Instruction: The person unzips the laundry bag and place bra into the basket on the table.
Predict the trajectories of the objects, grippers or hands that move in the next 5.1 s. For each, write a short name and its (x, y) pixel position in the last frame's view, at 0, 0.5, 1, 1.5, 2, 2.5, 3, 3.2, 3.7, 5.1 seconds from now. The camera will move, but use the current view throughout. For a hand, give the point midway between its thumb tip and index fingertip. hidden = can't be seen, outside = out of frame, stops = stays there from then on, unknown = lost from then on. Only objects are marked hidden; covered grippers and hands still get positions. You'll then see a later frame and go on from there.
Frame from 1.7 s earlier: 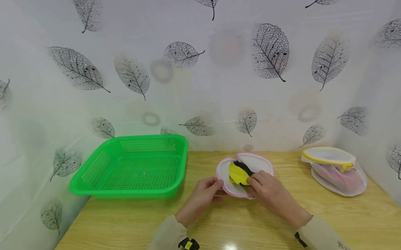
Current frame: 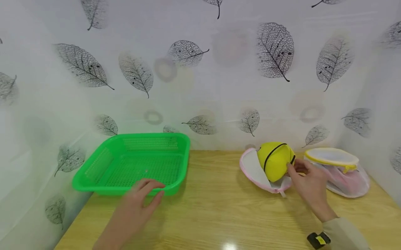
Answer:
yellow bra with black straps: (276, 160) (281, 156) (284, 151) (283, 143) (275, 141) (258, 143) (241, 145) (232, 145) (220, 144) (180, 136)
pink-trimmed white mesh laundry bag: (263, 173) (266, 169) (275, 165) stops
left hand: (164, 194) (146, 195) (144, 192) stops
right hand: (289, 165) (296, 161) (300, 157) (300, 152) (291, 149) (273, 149) (254, 149) (248, 149) (232, 146) (193, 135)

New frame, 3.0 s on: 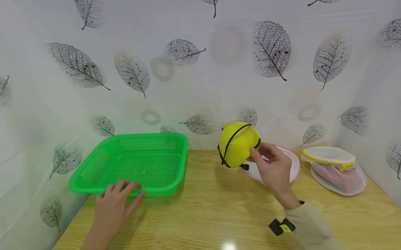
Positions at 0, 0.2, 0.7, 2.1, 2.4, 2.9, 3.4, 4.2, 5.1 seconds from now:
yellow bra with black straps: (238, 144) (230, 145) (217, 144) (177, 136) (173, 141) (170, 157) (166, 166) stops
right hand: (252, 149) (245, 148) (230, 146) (190, 135) (182, 140) (178, 152) (175, 159) (174, 161) (185, 161)

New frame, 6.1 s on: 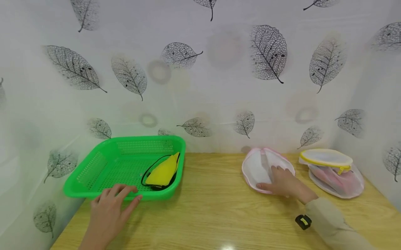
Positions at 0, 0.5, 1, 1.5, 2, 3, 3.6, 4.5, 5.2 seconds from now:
pink-trimmed white mesh laundry bag: (268, 169) (237, 171) (211, 170) (205, 166) stops
yellow-trimmed white mesh laundry bag: (331, 172) (331, 172) (331, 172) (331, 172) (331, 172) (327, 170) (316, 173) (280, 176) (263, 180)
right hand: (264, 177) (236, 184) (212, 182) (205, 176) (226, 161) (322, 167) (308, 177) (275, 188) (260, 194)

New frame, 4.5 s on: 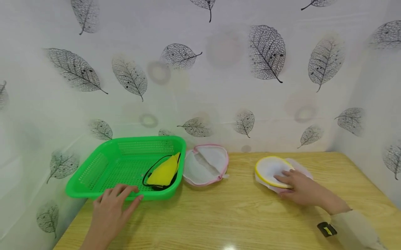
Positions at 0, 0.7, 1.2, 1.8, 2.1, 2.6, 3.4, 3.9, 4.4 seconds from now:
yellow-trimmed white mesh laundry bag: (280, 175) (263, 179) (254, 183) (249, 185) (249, 184) (252, 185) (248, 187) (251, 195) (250, 195)
left hand: (140, 195) (140, 195) (140, 195) (140, 195) (140, 195) (177, 199) (225, 213) (257, 195) (257, 200)
right hand: (276, 187) (261, 193) (253, 198) (249, 200) (253, 193) (268, 189) stops

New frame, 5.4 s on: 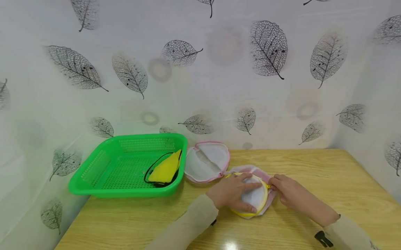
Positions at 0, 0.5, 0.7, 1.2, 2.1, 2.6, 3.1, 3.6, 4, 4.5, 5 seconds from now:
right hand: (271, 189) (271, 190) (271, 190) (270, 191) (270, 195) (271, 196) (274, 181) (272, 179) (276, 182) stops

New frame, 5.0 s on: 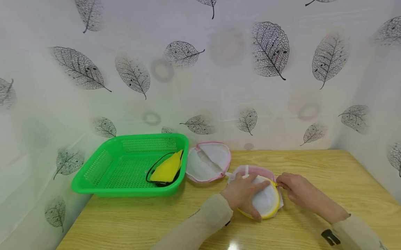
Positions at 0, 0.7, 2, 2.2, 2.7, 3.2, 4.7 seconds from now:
right hand: (278, 186) (278, 188) (279, 192) (280, 192) (280, 193) (281, 194) (284, 200)

